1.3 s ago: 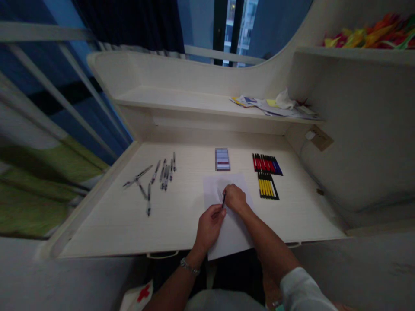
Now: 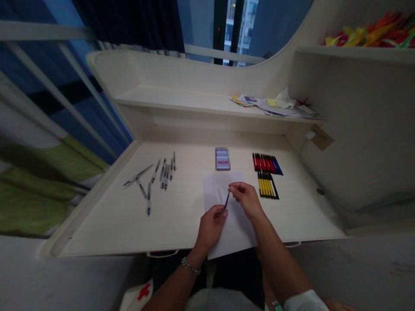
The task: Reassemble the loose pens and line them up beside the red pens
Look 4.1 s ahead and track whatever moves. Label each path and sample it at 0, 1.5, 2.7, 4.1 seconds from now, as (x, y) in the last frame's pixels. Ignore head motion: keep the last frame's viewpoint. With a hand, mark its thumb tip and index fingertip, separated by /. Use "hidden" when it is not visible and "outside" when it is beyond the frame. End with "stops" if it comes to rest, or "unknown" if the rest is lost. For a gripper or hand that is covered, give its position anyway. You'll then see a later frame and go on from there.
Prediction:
right hand: (230, 189)/(229, 187) (235, 177)/(236, 174) (230, 191)/(231, 186) (230, 190)/(229, 192)

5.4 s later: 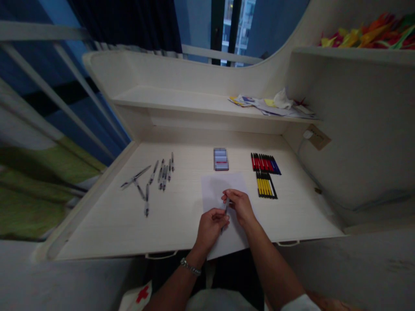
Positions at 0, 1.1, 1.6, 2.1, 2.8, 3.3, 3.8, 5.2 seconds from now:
clear pen with gray grip: (226, 210) (244, 194) (244, 193) (243, 185) (235, 182) (235, 182) (242, 180) (241, 203)
left hand: (231, 217)/(227, 215) (221, 221)/(224, 214) (219, 224)/(223, 216) (221, 211)/(224, 204) (222, 208)/(224, 201) (222, 208)/(224, 200) (222, 208)/(224, 201) (228, 190)/(228, 191)
right hand: (228, 191)/(224, 193) (257, 181)/(253, 187) (256, 180)/(252, 184) (256, 172)/(247, 177) (227, 181)/(226, 182) (227, 182)/(225, 183) (236, 176)/(234, 179) (245, 209)/(245, 204)

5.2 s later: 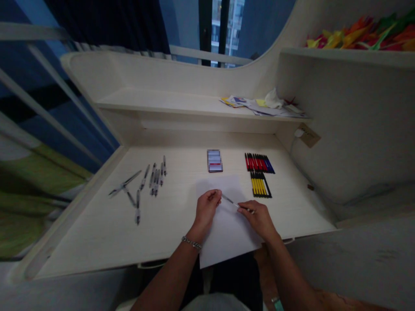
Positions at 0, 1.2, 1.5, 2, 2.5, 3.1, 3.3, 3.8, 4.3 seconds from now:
clear pen with gray grip: (236, 205) (268, 183) (268, 182) (270, 186) stops
clear pen with gray grip: (137, 207) (137, 207) (137, 207) (137, 207) (139, 203) (212, 202) (219, 207) stops
left hand: (222, 192)/(222, 193) (225, 216)/(227, 212) (225, 216)/(227, 212) (197, 206)/(198, 203) (142, 209)/(137, 212) (211, 207)/(210, 211) (221, 207)/(220, 212) (220, 209)/(217, 212) (209, 214)/(210, 217)
right hand: (240, 211)/(239, 206) (272, 188)/(270, 188) (272, 187)/(272, 187) (230, 209)/(228, 202) (230, 208)/(228, 202) (229, 208)/(228, 201) (229, 207)/(228, 201) (227, 209)/(226, 202) (231, 200)/(229, 198)

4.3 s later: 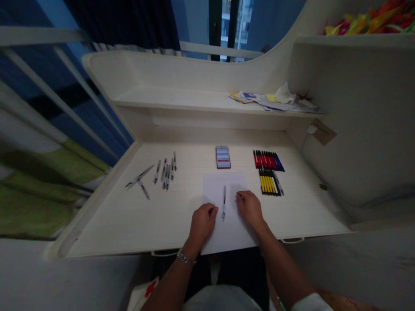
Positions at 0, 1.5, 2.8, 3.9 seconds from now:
right hand: (238, 196)/(236, 194) (225, 181)/(221, 185) (223, 187)/(221, 188) (222, 185)/(220, 188)

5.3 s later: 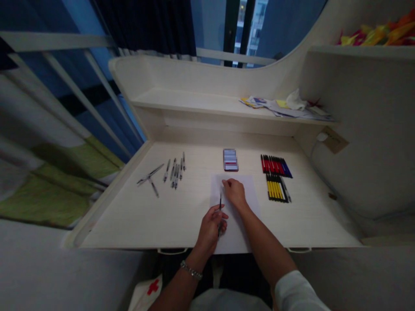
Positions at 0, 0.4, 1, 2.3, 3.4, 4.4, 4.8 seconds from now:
clear pen with gray grip: (220, 218) (224, 218) (222, 218) (229, 219) (230, 218) (231, 220) (228, 222)
black ink refill: (220, 200) (226, 201) (224, 200) (232, 192) stops
left hand: (224, 212)/(223, 206) (229, 212)/(229, 207) (228, 212)/(227, 207) (233, 206)/(235, 209) (233, 207)/(236, 209) (234, 209)/(236, 210) (232, 211)/(233, 213)
right hand: (223, 182)/(224, 187) (227, 192)/(226, 194) (229, 189)/(228, 193) (230, 198)/(227, 201) (232, 203)/(230, 202) (237, 188)/(236, 187) (235, 190)/(233, 191)

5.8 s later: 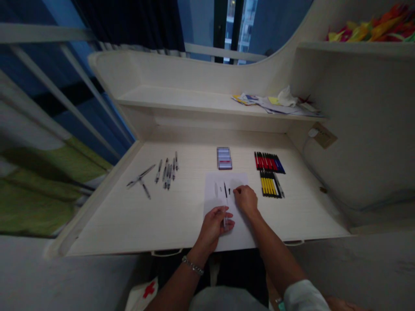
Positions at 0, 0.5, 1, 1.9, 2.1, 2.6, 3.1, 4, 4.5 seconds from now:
clear pen with gray grip: (224, 219) (230, 210) (240, 189) (241, 191) (241, 191) hidden hidden hidden hidden
left hand: (227, 209)/(227, 209) (231, 202)/(232, 203) (228, 209)/(228, 208) (217, 217)/(219, 214) (218, 217)/(219, 214) (227, 207)/(228, 202) (222, 205)/(222, 202) (229, 208)/(229, 203) (228, 208)/(228, 203)
right hand: (235, 190)/(236, 191) (232, 210)/(230, 208) (241, 191)/(241, 191) (250, 196)/(246, 194) (246, 193)/(245, 192) (237, 194)/(234, 195) (238, 191)/(236, 189) (233, 196)/(230, 194) (232, 198)/(228, 193)

